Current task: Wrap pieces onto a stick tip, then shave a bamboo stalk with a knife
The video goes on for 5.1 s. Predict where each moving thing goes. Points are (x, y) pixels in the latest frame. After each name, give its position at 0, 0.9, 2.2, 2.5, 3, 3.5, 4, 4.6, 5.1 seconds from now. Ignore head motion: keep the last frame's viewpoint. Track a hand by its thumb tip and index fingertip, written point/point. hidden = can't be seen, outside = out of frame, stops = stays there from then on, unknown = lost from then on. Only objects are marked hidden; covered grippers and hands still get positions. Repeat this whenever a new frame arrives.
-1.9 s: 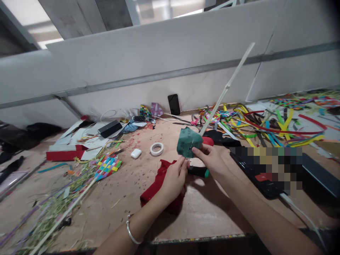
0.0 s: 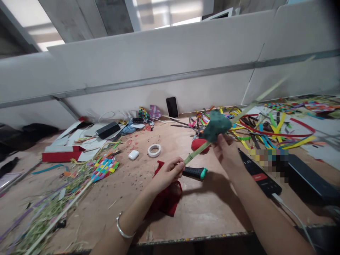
green bamboo stalk: (239, 117) (220, 131) (228, 133) (208, 125) (221, 130) (226, 130) (207, 124) (221, 132) (222, 138)
green-backed sandpaper piece: (217, 126) (205, 133) (227, 124) (188, 143) (212, 129) (219, 129) (185, 148) (210, 131) (238, 123)
left hand: (186, 163)/(183, 171) (181, 161)/(181, 168) (186, 163)/(186, 171) (187, 165)/(187, 171) (188, 168)/(189, 176) (190, 170)/(189, 180) (184, 164)/(184, 174) (187, 167)/(187, 177) (173, 165)/(176, 171)
right hand: (218, 136)/(216, 134) (208, 136)/(208, 136) (228, 129)/(227, 130) (191, 147)/(189, 147) (214, 134)/(213, 133) (227, 130)/(228, 129) (187, 157)/(185, 153) (211, 137)/(211, 135) (239, 125)/(241, 130)

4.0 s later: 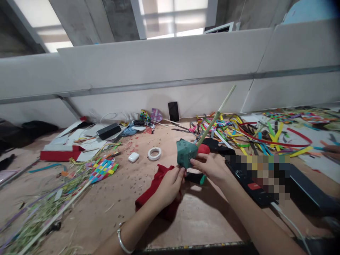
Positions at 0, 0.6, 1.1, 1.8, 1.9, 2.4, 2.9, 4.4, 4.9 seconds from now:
green bamboo stalk: (208, 130) (222, 138) (223, 144) (215, 146) (217, 146) (213, 138) (219, 144) (215, 155) (213, 149)
green-backed sandpaper piece: (186, 153) (211, 137) (238, 130) (231, 133) (234, 133) (184, 152) (227, 133) (265, 134) (230, 135)
left hand: (185, 168)/(185, 179) (188, 172)/(187, 182) (175, 169)/(177, 175) (168, 167)/(169, 171) (169, 167)/(170, 172) (179, 166)/(180, 173) (176, 169)/(176, 173) (160, 171)/(160, 178) (166, 169)/(167, 174)
right hand: (189, 162)/(186, 158) (212, 143)/(212, 141) (240, 133)/(241, 137) (230, 135)/(230, 140) (233, 135)/(233, 140) (184, 159)/(184, 160) (226, 136)/(226, 139) (267, 137)/(262, 140) (230, 136)/(230, 141)

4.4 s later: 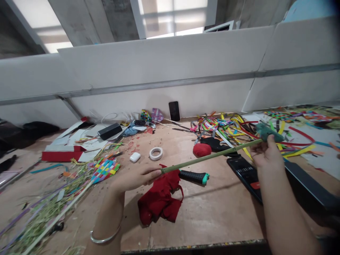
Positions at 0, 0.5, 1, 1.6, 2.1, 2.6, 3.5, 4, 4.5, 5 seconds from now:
green bamboo stalk: (218, 154) (216, 148) (217, 144) (218, 136) (219, 139) (218, 133) (222, 139) (224, 133) (226, 138) (227, 141)
green-backed sandpaper piece: (268, 133) (232, 134) (231, 130) (203, 140) (203, 143) (188, 150) (221, 132) (202, 144) (223, 132) (233, 131)
left hand: (163, 170)/(162, 177) (169, 168)/(170, 173) (171, 167)/(171, 173) (185, 168)/(183, 178) (184, 169)/(183, 178) (185, 167)/(183, 178) (187, 170)/(182, 181) (184, 170)/(180, 182) (187, 173)/(183, 184) (188, 173)/(182, 185)
right hand: (270, 136)/(265, 139) (233, 135)/(232, 140) (233, 135)/(230, 140) (205, 145)/(203, 149) (205, 146)/(204, 147) (190, 155)/(188, 155) (224, 138)/(222, 137) (204, 153)/(203, 149) (228, 138)/(223, 137) (234, 136)/(230, 136)

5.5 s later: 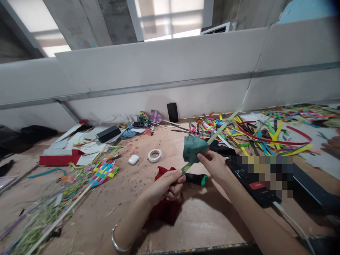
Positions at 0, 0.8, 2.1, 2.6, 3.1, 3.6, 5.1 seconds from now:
green bamboo stalk: (215, 136) (222, 141) (218, 133) (219, 138) (218, 135) (215, 133) (216, 138)
green-backed sandpaper piece: (194, 149) (223, 135) (194, 151) (211, 139) (203, 144) (190, 154) (205, 142)
right hand: (196, 155)/(196, 156) (226, 138)/(222, 137) (195, 159)/(193, 157) (214, 144)/(211, 143) (204, 151)/(203, 150) (193, 160)/(193, 158) (208, 145)/(205, 148)

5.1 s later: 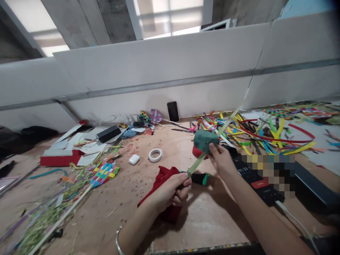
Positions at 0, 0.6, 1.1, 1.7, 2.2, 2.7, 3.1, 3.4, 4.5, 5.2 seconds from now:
green bamboo stalk: (217, 137) (216, 136) (213, 136) (227, 142) (216, 136) (213, 136) (220, 142) (223, 142) (214, 139) (190, 124)
green-backed sandpaper piece: (206, 141) (201, 144) (190, 154) (231, 131) (202, 145) (189, 156) (221, 135) (225, 132) (211, 138) (179, 149)
left hand: (188, 175)/(186, 187) (188, 174)/(186, 185) (186, 173)/(185, 185) (191, 181)/(188, 193) (186, 176)/(184, 188) (185, 173)/(183, 185) (189, 178)/(188, 191) (192, 178)/(190, 191) (189, 173)/(188, 186) (181, 163)/(181, 174)
right hand: (209, 145)/(206, 147) (203, 148)/(201, 150) (194, 160)/(191, 159) (235, 136)/(228, 136) (204, 150)/(200, 149) (192, 163)/(189, 162) (224, 139)/(218, 140) (226, 136)/(222, 137) (212, 141)/(212, 145) (218, 148)/(217, 144)

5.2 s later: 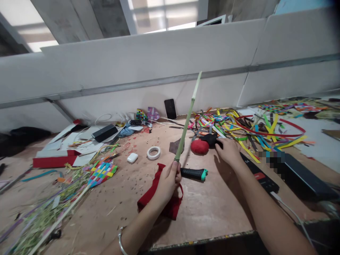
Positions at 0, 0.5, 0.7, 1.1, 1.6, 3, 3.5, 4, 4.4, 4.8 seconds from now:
green bamboo stalk: (188, 120) (206, 122) (207, 124) (216, 131) (230, 137) (232, 143) (203, 149) (200, 144) (208, 138) (210, 138)
black cloth: (211, 140) (190, 152) (193, 162) (200, 148) (239, 134) (253, 133) (247, 135) (211, 146) (192, 159) (186, 163)
left hand: (179, 159)/(180, 170) (186, 167)/(186, 178) (186, 168)/(186, 179) (188, 170)/(187, 181) (190, 173)/(187, 185) (183, 171)/(181, 181) (151, 175)/(143, 185) (156, 173)/(150, 181) (172, 172)/(168, 183) (173, 172)/(173, 181)
right hand: (216, 144)/(214, 140) (199, 149)/(198, 138) (189, 160)/(184, 153) (205, 142)/(202, 136) (236, 130)/(242, 132) (256, 131)/(258, 129) (256, 129)/(256, 127) (216, 137)/(218, 133) (189, 156)/(190, 152) (185, 156)/(185, 155)

